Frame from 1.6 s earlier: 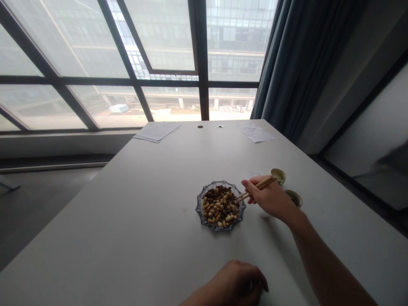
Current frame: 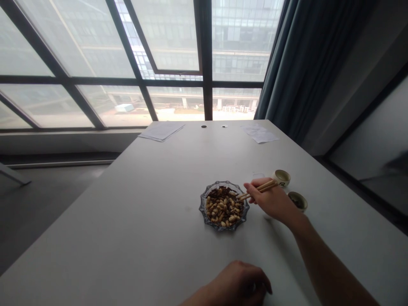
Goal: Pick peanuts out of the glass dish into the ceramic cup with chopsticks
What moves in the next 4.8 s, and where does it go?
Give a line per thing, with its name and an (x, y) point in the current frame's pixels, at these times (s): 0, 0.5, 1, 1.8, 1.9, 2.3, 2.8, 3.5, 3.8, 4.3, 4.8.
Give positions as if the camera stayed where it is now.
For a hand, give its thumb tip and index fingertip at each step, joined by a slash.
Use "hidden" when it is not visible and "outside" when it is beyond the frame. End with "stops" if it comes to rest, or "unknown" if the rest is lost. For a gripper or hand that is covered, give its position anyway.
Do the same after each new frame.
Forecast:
pair of wooden chopsticks: (258, 190) (257, 191) (255, 194) (254, 195) (255, 194) (256, 195) (256, 197) (253, 207) (257, 196) (249, 205) (247, 205)
right hand: (243, 184)/(251, 199) (241, 187)/(247, 200) (242, 190)/(247, 204) (241, 193)/(246, 206) (242, 191)/(247, 203) (242, 191)/(249, 205) (241, 193)/(249, 207) (238, 201)/(245, 215) (240, 193)/(247, 209) (233, 201)/(242, 216) (229, 203)/(236, 214)

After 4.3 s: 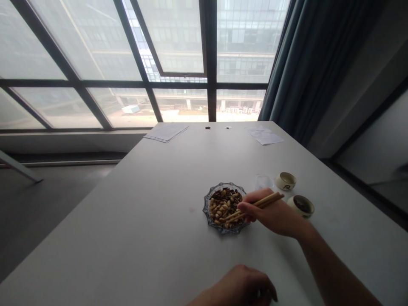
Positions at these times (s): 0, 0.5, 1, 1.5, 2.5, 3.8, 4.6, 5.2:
pair of wooden chopsticks: (254, 207) (252, 207) (250, 212) (249, 209) (323, 181) (256, 206) (252, 202) (247, 208)
right hand: (237, 204)/(246, 218) (233, 205)/(240, 216) (233, 211)/(240, 225) (233, 205)/(241, 222) (306, 173)/(311, 180) (239, 200)/(249, 218) (237, 197)/(240, 208) (234, 204)/(239, 216)

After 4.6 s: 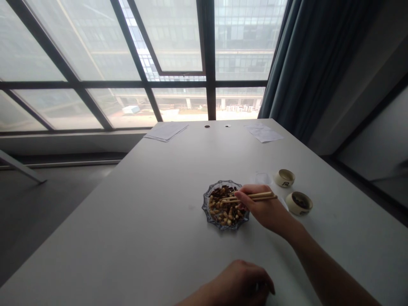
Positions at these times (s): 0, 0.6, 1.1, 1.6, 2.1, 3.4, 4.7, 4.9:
pair of wooden chopsticks: (249, 198) (244, 205) (250, 197) (253, 194) (254, 192) (258, 188) (250, 191) (250, 192)
right hand: (235, 194)/(238, 205) (231, 201)/(237, 213) (237, 192)/(242, 206) (240, 189)/(245, 204) (241, 187)/(246, 201) (246, 183)/(250, 195) (238, 186)/(239, 197) (237, 187)/(241, 200)

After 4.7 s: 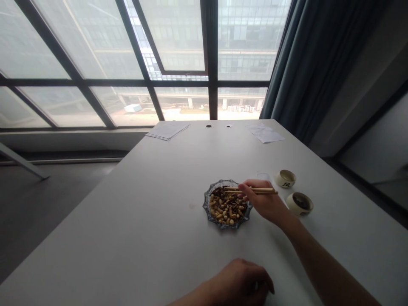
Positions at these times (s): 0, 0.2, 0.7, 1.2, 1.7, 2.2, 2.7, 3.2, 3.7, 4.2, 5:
pair of wooden chopsticks: (251, 190) (251, 192) (247, 195) (244, 197) (241, 196) (241, 197) (244, 195) (243, 199) (246, 196) (247, 197) (251, 192)
right hand: (239, 185)/(240, 196) (238, 186)/(241, 199) (234, 190)/(235, 202) (232, 193)/(231, 202) (233, 193)/(234, 202) (232, 193)/(232, 204) (233, 191)/(234, 203) (232, 195)/(234, 206) (235, 191)/(240, 204) (236, 191)/(238, 204) (240, 186)/(245, 200)

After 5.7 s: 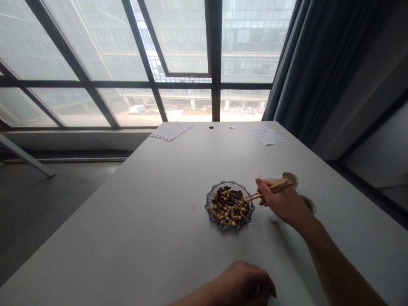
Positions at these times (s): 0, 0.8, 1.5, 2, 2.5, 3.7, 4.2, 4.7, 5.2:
pair of wooden chopsticks: (268, 190) (260, 192) (265, 190) (263, 192) (264, 190) (266, 196) (269, 196) (265, 196) (263, 196)
right hand: (255, 180)/(259, 196) (247, 184)/(252, 198) (251, 184)/(253, 195) (249, 185)/(252, 200) (250, 184)/(249, 196) (250, 185)/(256, 203) (253, 185)/(259, 203) (249, 187)/(256, 203) (247, 188)/(258, 204)

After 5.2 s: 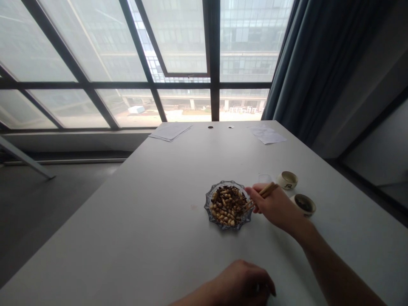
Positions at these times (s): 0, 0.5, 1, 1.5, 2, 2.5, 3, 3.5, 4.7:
pair of wooden chopsticks: (261, 196) (265, 189) (257, 192) (261, 188) (254, 195) (257, 190) (260, 191) (264, 188) (259, 188)
right hand: (245, 187)/(256, 204) (250, 182)/(257, 197) (243, 187)/(244, 197) (247, 183)/(248, 193) (242, 192)/(245, 203) (244, 186)/(245, 197) (245, 186)/(247, 199) (250, 181)/(252, 194) (246, 182)/(246, 193)

